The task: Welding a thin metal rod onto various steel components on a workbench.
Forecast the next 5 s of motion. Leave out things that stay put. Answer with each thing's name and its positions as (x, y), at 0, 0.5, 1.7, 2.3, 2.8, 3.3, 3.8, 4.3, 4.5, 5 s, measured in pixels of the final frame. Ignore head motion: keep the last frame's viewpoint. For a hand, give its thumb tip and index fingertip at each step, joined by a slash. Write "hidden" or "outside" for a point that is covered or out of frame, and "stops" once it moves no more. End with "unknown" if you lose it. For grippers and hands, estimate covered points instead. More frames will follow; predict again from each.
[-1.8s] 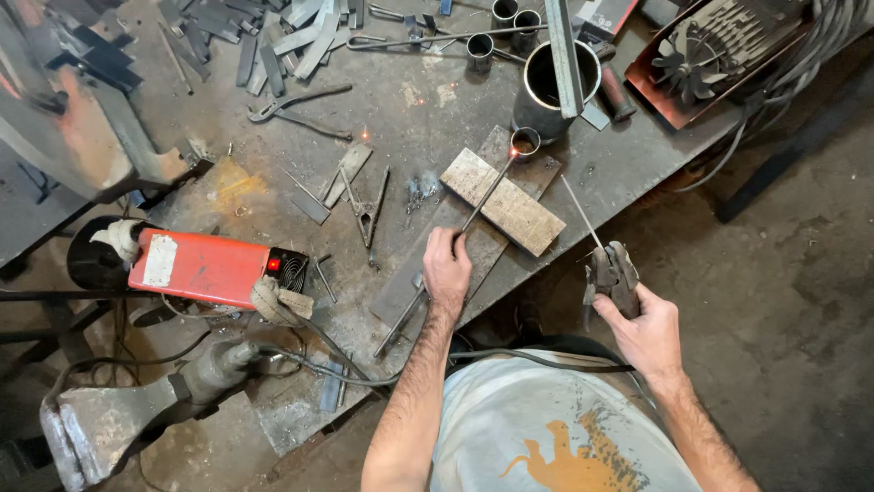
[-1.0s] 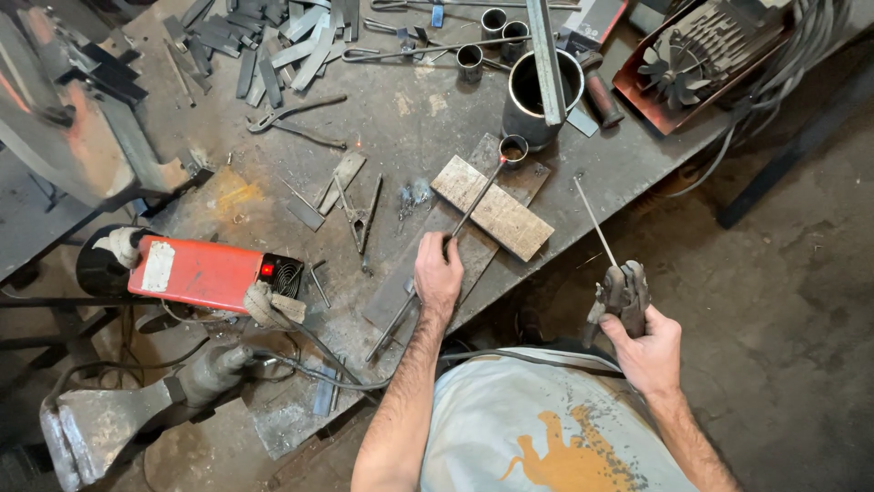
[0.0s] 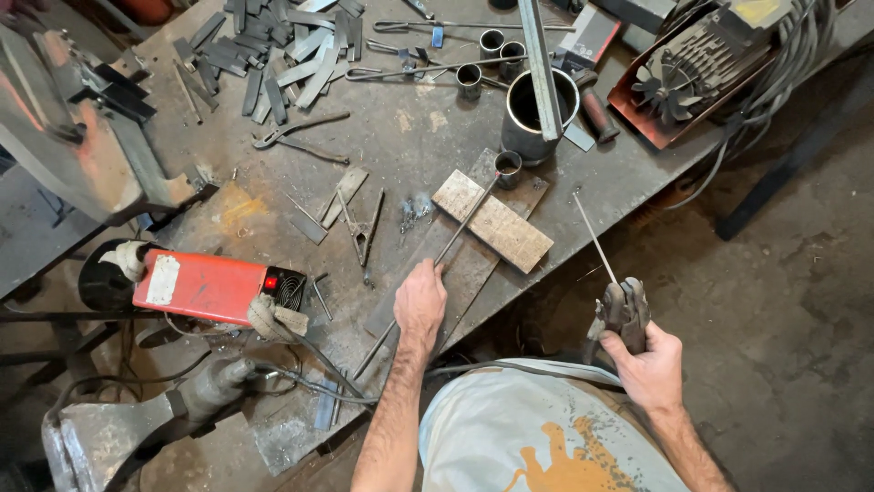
thin metal rod with small steel cup on its end: (449, 245) (451, 254) (481, 277) (478, 276) (466, 277) (459, 270) (450, 277) stops
welding electrode holder with electrode: (624, 313) (623, 314) (617, 307) (605, 305) (612, 286) (591, 288) (576, 294) (556, 284) stops
left hand: (440, 267)/(432, 272) (436, 279)/(432, 276) (450, 290)/(488, 298) (445, 361)/(443, 359) (430, 349)/(438, 365) (411, 339)/(413, 345) (402, 344)/(403, 352) stops
right hand: (603, 335)/(611, 319) (603, 337)/(608, 320) (601, 330)/(604, 317) (592, 330)/(595, 314) (599, 310)/(606, 296) (579, 311)/(590, 278) (568, 317)/(581, 293) (547, 305)/(575, 291) (544, 301)/(575, 288) (541, 300)/(573, 287)

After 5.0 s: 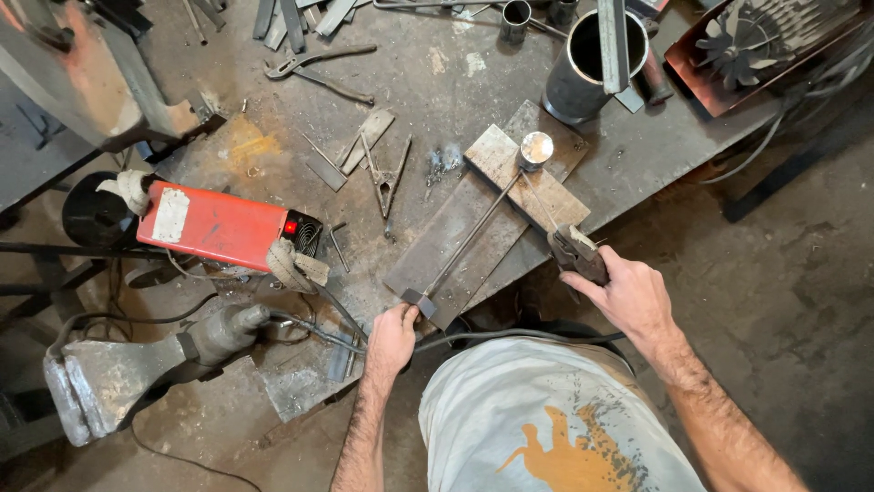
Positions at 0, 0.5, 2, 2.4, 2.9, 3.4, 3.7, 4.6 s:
welding electrode holder with electrode: (578, 256) (577, 254) (569, 252) (570, 252) (567, 251) (560, 250) (561, 252) (569, 264)
right hand: (566, 277)/(599, 266) (565, 276)/(598, 266) (557, 275)/(596, 267) (557, 274)/(593, 267) (553, 272)/(589, 272) (548, 272)/(583, 266) (548, 273)/(587, 260) (556, 286)/(590, 272)

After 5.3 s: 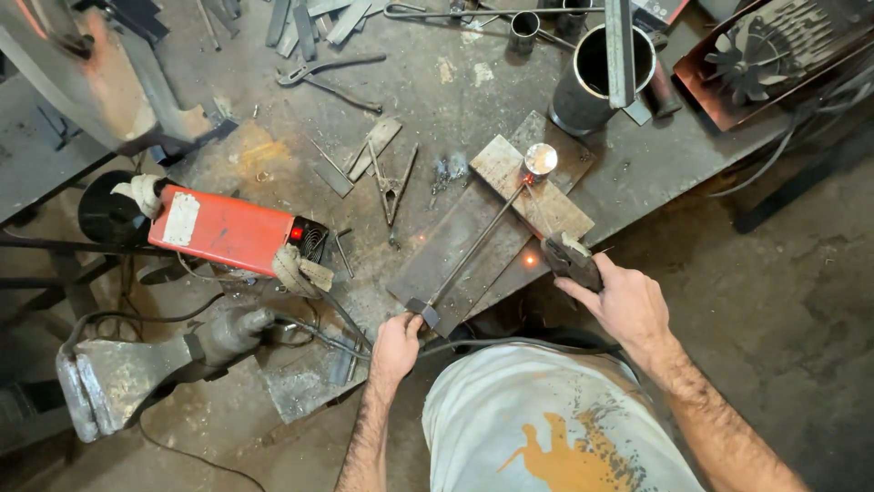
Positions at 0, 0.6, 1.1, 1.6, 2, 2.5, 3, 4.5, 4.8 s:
welding electrode holder with electrode: (572, 261) (573, 262) (575, 261) (574, 261) (574, 260) (581, 271) (579, 266) (585, 282) (595, 280)
right hand: (560, 284)/(596, 274) (561, 284)/(598, 268) (563, 283)/(600, 276) (560, 283)/(600, 275) (560, 284)/(596, 264) (568, 291)/(594, 271) (569, 286)/(601, 279) (570, 300)/(596, 280) (579, 299)/(601, 281)

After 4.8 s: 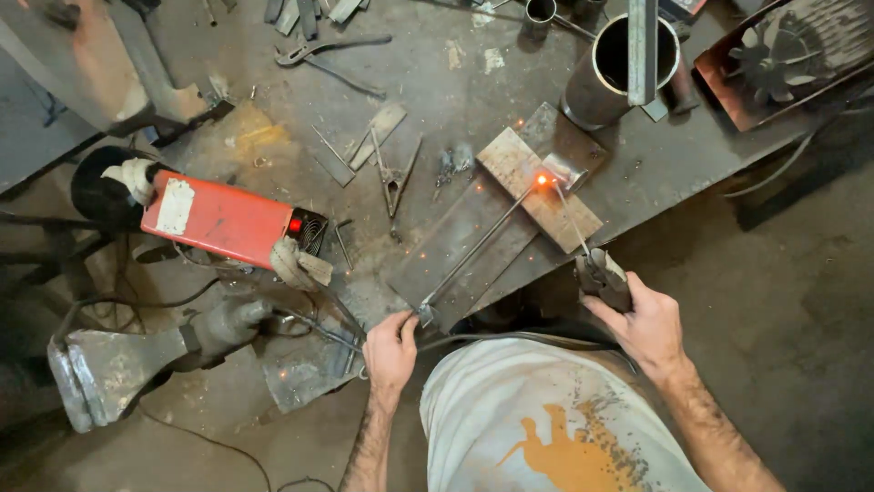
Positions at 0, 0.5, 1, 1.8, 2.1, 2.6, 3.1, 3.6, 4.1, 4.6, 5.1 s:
welding electrode holder with electrode: (604, 280) (589, 278) (595, 279) (600, 272) (600, 271) (590, 268) (583, 265) (581, 262) (579, 259) (579, 259) (582, 268)
left hand: (410, 318)/(409, 313) (412, 315)/(411, 309) (414, 314)/(411, 308) (422, 306)/(418, 297) (415, 316)/(411, 306) stops
right hand: (586, 299)/(610, 281) (576, 297)/(607, 288) (580, 297)/(613, 291) (585, 292)/(612, 282) (584, 289)/(611, 278) (576, 287)/(606, 279) (571, 284)/(602, 277) (570, 281)/(600, 273) (567, 280)/(600, 272) (566, 279)/(599, 271) (568, 290)/(598, 272)

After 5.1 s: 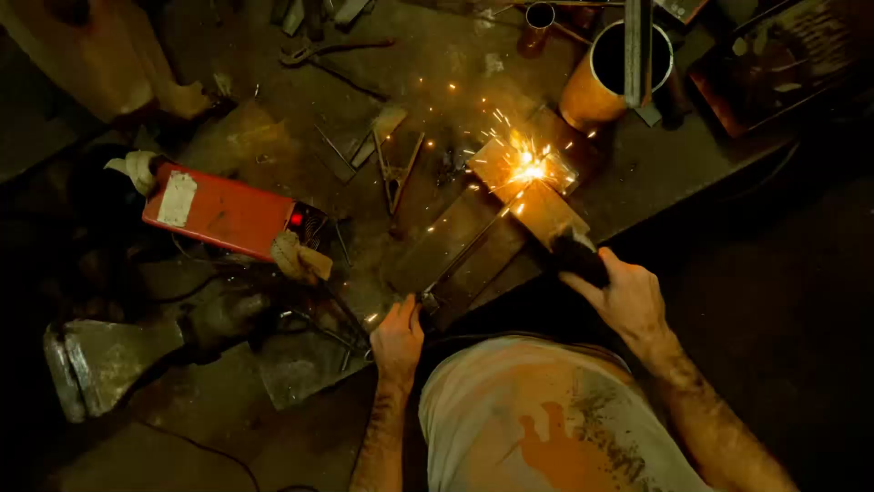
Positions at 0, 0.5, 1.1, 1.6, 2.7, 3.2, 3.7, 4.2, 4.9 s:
welding electrode holder with electrode: (579, 258) (568, 283) (580, 290) (596, 286) (580, 252) (576, 250) (574, 246) stops
left hand: (417, 307)/(413, 295) (419, 310)/(415, 299) (419, 310)/(416, 303) (434, 317)/(434, 328) (426, 314)/(426, 331) stops
right hand: (566, 279)/(595, 263) (558, 303)/(588, 289) (567, 312)/(600, 300) (582, 307)/(610, 293) (568, 271)/(598, 264) (563, 269)/(596, 266) (561, 266)/(593, 260) (561, 264)/(593, 253) (563, 265)/(596, 240)

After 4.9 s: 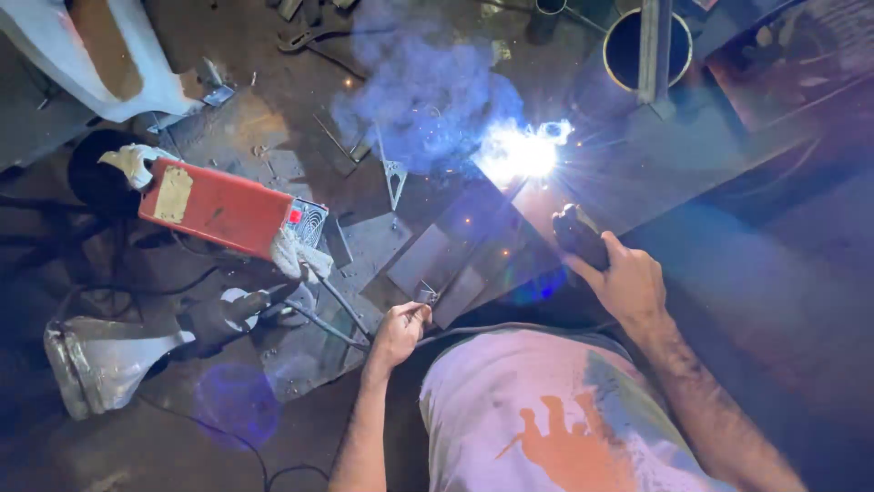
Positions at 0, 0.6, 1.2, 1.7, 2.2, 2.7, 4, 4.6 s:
thin metal rod with small steel cup on its end: (475, 243) (477, 246) (476, 245) (475, 245) (476, 244) (478, 247) (452, 203) (412, 175)
welding electrode holder with electrode: (580, 238) (582, 253) (584, 246) (580, 242) (578, 240) (593, 254) (629, 282) (626, 284)
left hand: (427, 308)/(428, 324) (427, 310)/(427, 325) (427, 310)/(427, 324) (427, 310)/(427, 325) (425, 310)/(428, 324) (426, 308)/(427, 321) (439, 273)/(441, 293) (398, 237)/(394, 234)
right hand: (568, 260)/(603, 235) (569, 274)/(596, 258) (569, 264)/(599, 256) (568, 262)/(599, 255) (564, 260)/(598, 243) (576, 271)/(597, 242) (607, 302)/(621, 279) (607, 304)/(618, 287)

